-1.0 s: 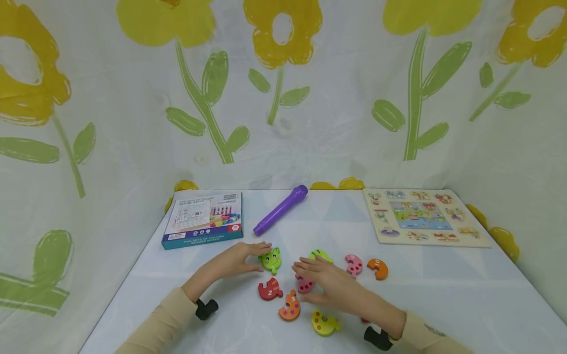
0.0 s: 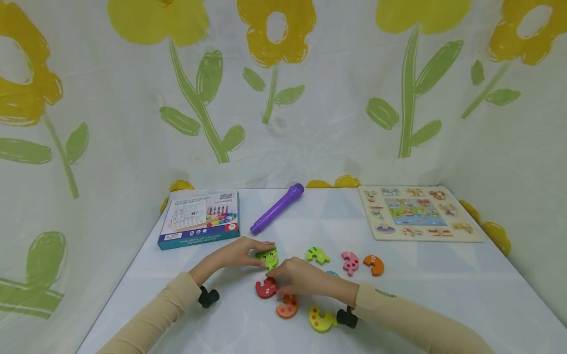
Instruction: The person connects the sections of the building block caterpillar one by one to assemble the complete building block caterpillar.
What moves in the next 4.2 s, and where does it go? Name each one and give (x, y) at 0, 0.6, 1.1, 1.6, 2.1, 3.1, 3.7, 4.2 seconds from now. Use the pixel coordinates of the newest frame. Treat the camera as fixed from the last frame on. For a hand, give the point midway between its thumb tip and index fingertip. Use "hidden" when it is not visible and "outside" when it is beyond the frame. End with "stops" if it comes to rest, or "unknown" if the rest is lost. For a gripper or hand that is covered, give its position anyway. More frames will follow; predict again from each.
red caterpillar block: (266, 287) (267, 287) (268, 285) (270, 274) stops
right hand: (268, 289) (269, 289) (270, 288) (272, 275) (275, 275) (276, 275) (281, 271) (287, 281)

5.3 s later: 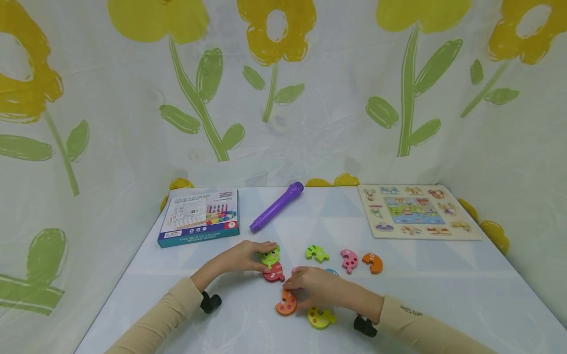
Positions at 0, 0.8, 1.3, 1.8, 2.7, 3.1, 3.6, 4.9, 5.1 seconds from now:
orange dotted caterpillar block: (286, 304) (282, 307) (281, 307) (281, 307) (280, 300) (278, 290) (277, 285) stops
right hand: (286, 303) (283, 305) (286, 303) (282, 306) (280, 298) (278, 289) (277, 285) (279, 288) (282, 289)

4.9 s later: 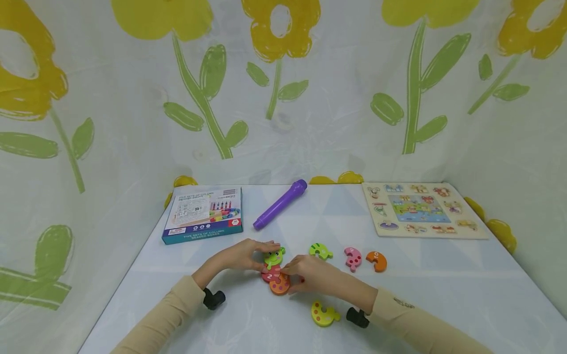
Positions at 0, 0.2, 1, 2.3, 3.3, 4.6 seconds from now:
pink dotted caterpillar block: (303, 272) (303, 272) (305, 274) (300, 273) (291, 276) (293, 277)
right hand: (282, 286) (285, 286) (298, 277) (295, 275) (285, 280) (305, 263)

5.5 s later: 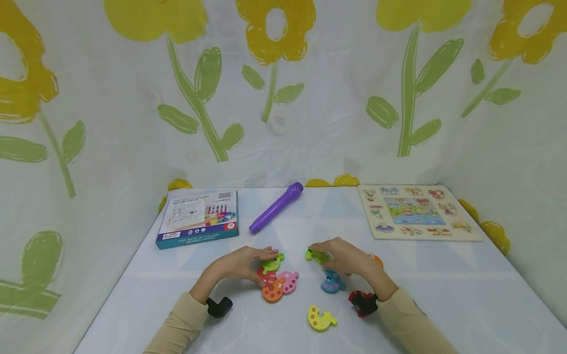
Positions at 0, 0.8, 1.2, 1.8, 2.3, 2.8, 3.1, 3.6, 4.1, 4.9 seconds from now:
green striped caterpillar block: (317, 256) (316, 255) (316, 256) (312, 261) (307, 263) (302, 265) (301, 267) stops
right hand: (314, 260) (314, 259) (314, 260) (311, 265) (306, 267) (300, 269) (299, 272) (297, 274) (302, 271) (317, 268)

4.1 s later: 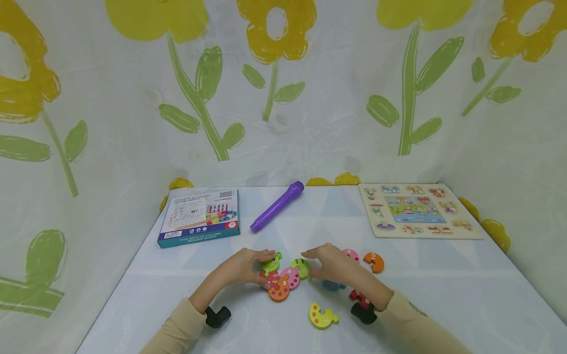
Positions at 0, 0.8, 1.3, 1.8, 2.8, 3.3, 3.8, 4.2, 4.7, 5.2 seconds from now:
blue caterpillar block: (333, 284) (333, 284) (333, 284) (332, 280) (327, 281) (320, 281) (313, 279) stops
right hand: (303, 269) (318, 267) (327, 275) (331, 283) (323, 282) (317, 280) (310, 279) (308, 277) (307, 278) (312, 280)

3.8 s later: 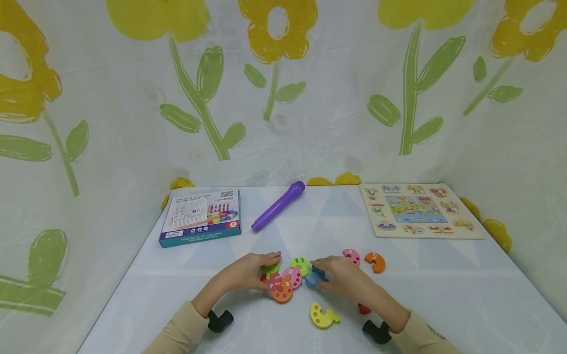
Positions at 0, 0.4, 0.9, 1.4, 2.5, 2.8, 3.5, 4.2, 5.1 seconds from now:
right hand: (312, 278) (310, 277) (308, 277) (313, 280) (316, 316) (314, 319) (312, 323) (323, 317) (328, 316)

